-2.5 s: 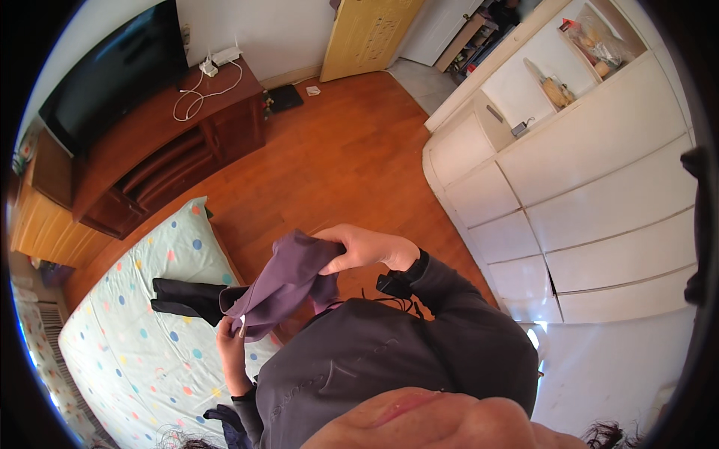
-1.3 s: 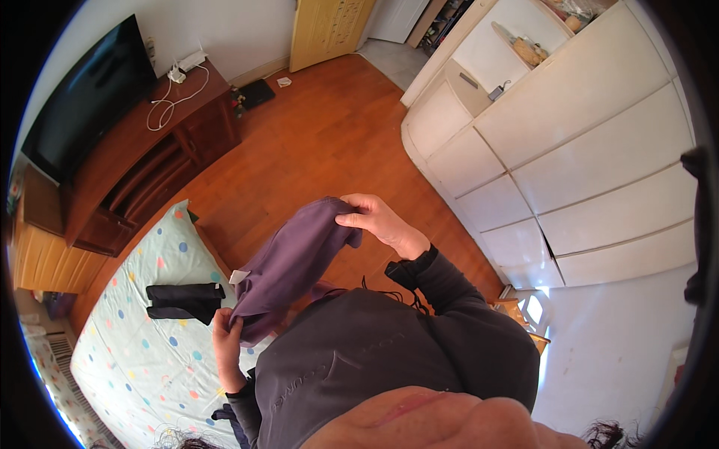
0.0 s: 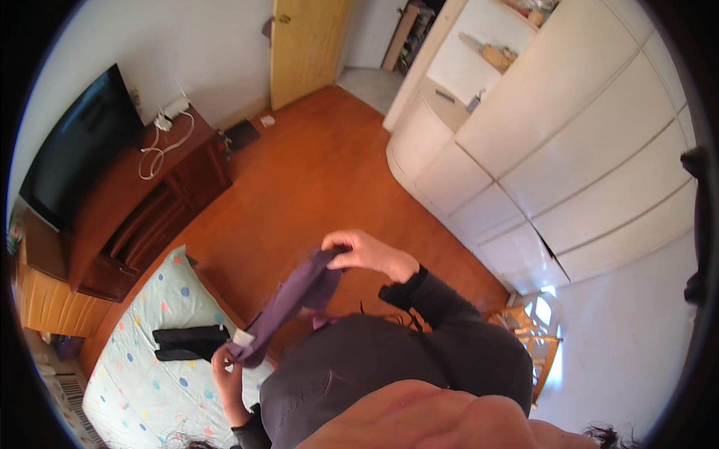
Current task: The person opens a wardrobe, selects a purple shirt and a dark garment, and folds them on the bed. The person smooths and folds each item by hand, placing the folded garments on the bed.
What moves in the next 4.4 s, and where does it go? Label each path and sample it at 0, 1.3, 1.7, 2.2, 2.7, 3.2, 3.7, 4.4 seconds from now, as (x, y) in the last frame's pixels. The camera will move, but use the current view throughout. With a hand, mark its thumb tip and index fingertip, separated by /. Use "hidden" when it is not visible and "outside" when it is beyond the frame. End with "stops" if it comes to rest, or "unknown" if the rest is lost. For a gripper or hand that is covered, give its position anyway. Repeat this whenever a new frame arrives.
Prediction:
purple shirt: (290, 297) (271, 293) (255, 297) (248, 319) (236, 369) (241, 382) (226, 383) (250, 426)
left hand: (238, 361)/(232, 360) (222, 373)/(207, 354) (222, 387)/(210, 376) (209, 356)/(201, 351) (199, 369)/(191, 362) (201, 385)/(192, 379) (184, 405)/(174, 401) outside
right hand: (331, 264)/(325, 259) (311, 246)/(304, 243) (287, 244)/(283, 242) outside unknown

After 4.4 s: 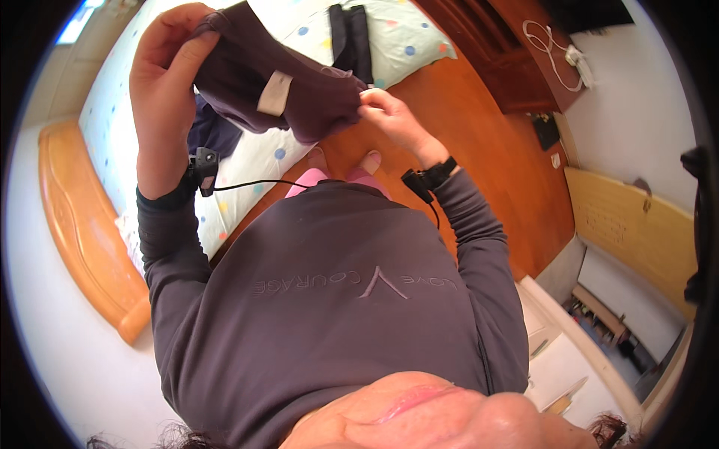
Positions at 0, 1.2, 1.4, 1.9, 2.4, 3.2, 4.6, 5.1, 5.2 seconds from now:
purple shirt: (275, 88) (159, 56) (205, 63) (275, 85) (288, 87) (290, 89) (267, 94) (284, 104) (281, 103)
navy blue garment: (216, 130) (216, 130) (216, 130) (216, 130) (209, 126) (191, 155) (185, 143) stops
left hand: (194, 42)/(196, 19) (97, 120)/(94, 113) (170, 133)/(170, 128) (247, 153)/(242, 147) (209, 152)/(206, 173) (193, 197)/(185, 203) (254, 138)/(247, 120) (260, 151)/(259, 138) (256, 154)/(256, 141)
right hand: (359, 111)/(357, 100) outside (311, 23)/(302, 22) (346, 85)/(343, 81) (346, 91)/(355, 85) (340, 54)/(344, 35) (308, 105)/(296, 93) (339, 108)/(319, 103) (336, 107)/(320, 104)

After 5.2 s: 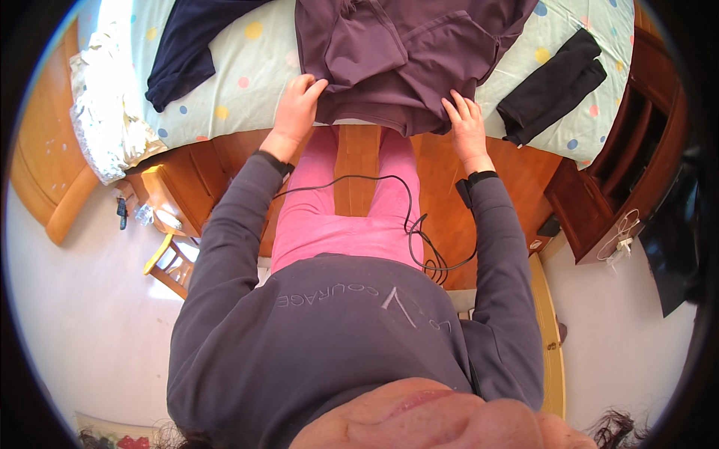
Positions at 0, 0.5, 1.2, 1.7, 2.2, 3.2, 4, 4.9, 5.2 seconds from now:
purple shirt: (404, 51) (402, 42) (398, 68) (400, 38) (402, 39) (403, 36) (408, 34) (411, 20) (410, 29)
left hand: (312, 96)/(325, 80) (290, 123)/(316, 97) (273, 168)/(295, 155) outside (296, 5)/outside (294, 60)/(283, 60) (295, 10)/(261, 11) (344, 118)/(312, 75) (325, 114)/(303, 86)
right hand: (457, 120)/(447, 99) (470, 142)/(456, 114) (465, 193)/(461, 175) (537, 37)/(532, 32) (537, 19)/(545, 21) (518, 87)/(527, 83) (517, 54)/(531, 45) unknown

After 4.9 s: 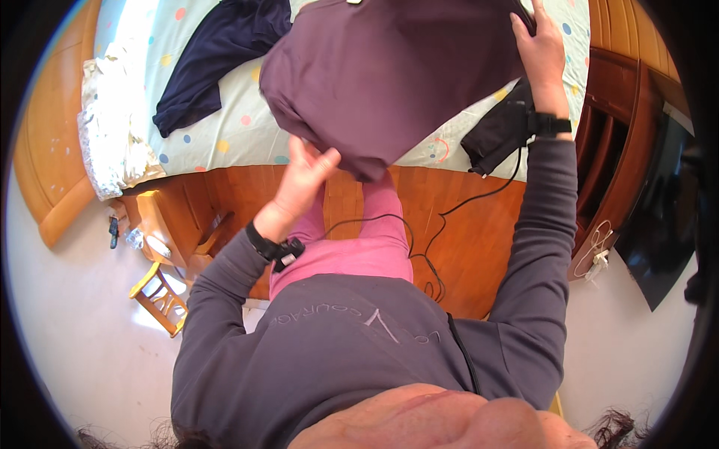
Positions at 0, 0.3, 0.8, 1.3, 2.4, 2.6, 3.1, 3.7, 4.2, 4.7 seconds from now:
purple shirt: (388, 73) (387, 80) (384, 93) (386, 86) (393, 79) (393, 79) (405, 66) (408, 53) (395, 82) (397, 75)
left hand: (334, 152)/(309, 117) (315, 153)/(297, 128) (305, 111)/(323, 103) (327, 59)/(333, 50) (352, 83)/(362, 75) (344, 90)/(362, 78) (363, 57)/(378, 44) (366, 55)/(384, 42) (360, 99)/(369, 82) (353, 99)/(367, 79)
right hand: (519, 19)/outside (464, 82)/(459, 66) (410, 147)/(402, 133) (423, 122)/(426, 117) (413, 107)/(418, 104) (409, 115)/(414, 105) (430, 96)/(438, 87) (439, 96)/(441, 82) (435, 129)/(442, 116) (442, 109)/(452, 94)

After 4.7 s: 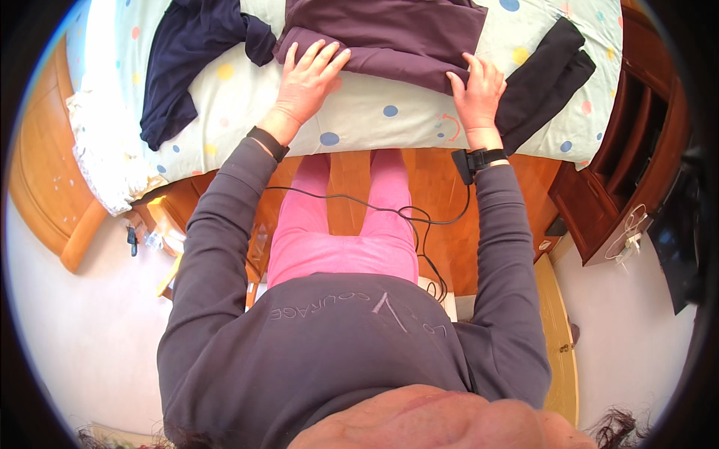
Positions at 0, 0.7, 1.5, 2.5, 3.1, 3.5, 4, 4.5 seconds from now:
purple shirt: (384, 43) (401, 2) (361, 15) (389, 36) (461, 53) (446, 23) (473, 26) (473, 26)
rolled black garment: (544, 85) (544, 85) (544, 85) (544, 85) (544, 85) (544, 85) (527, 87) (513, 68)
left hand: (335, 80)/(346, 54) (349, 26)/(375, 3) (339, 23)/(341, 18) (353, 35)/(356, 18) (452, 53)/(457, 46) (431, 25)/(429, 3) (504, 87)/(513, 80) (480, 65)/(491, 44)
right hand: (447, 78)/(458, 59) (441, 63)/(447, 53) (421, 172)/(424, 163) (426, 179)/(428, 167) (438, 168)/(439, 158) (526, 125)/(535, 123) (518, 103)/(535, 109) (505, 86)/(518, 91)

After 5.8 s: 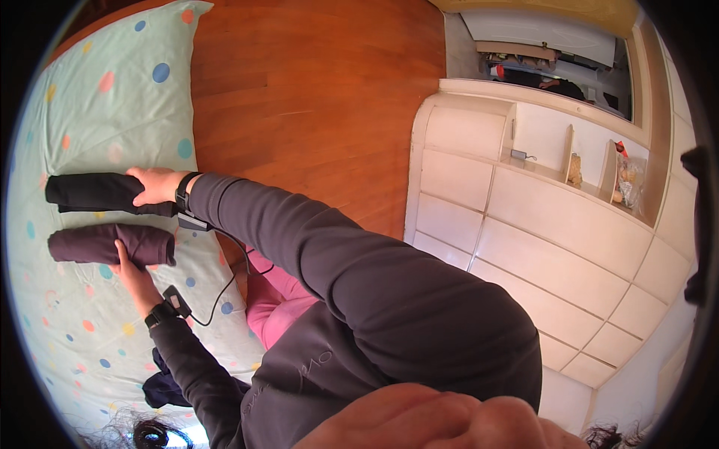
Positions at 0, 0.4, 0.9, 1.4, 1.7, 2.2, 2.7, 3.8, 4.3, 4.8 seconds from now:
purple shirt: (112, 245) (94, 214) (100, 188) stops
rolled black garment: (110, 193) (97, 174) (108, 150) stops
left hand: (116, 239)/(110, 239) (103, 213)/(96, 209) (125, 202)/(113, 208) (172, 258)/(165, 248) (187, 317)/(181, 311) (204, 371)/(198, 368) (223, 378)/(220, 375) (204, 345)/(194, 336) (200, 342)/(190, 332) (198, 337)/(188, 327)
right hand: (137, 205)/(133, 177) (127, 193)/(117, 165) (153, 180)/(155, 141) (229, 186)/(228, 180) (238, 208)/(237, 204) (233, 254)/(229, 251) (288, 257)/(280, 247) (385, 209)/(375, 201) (393, 210)/(383, 203) (394, 209)/(384, 202)

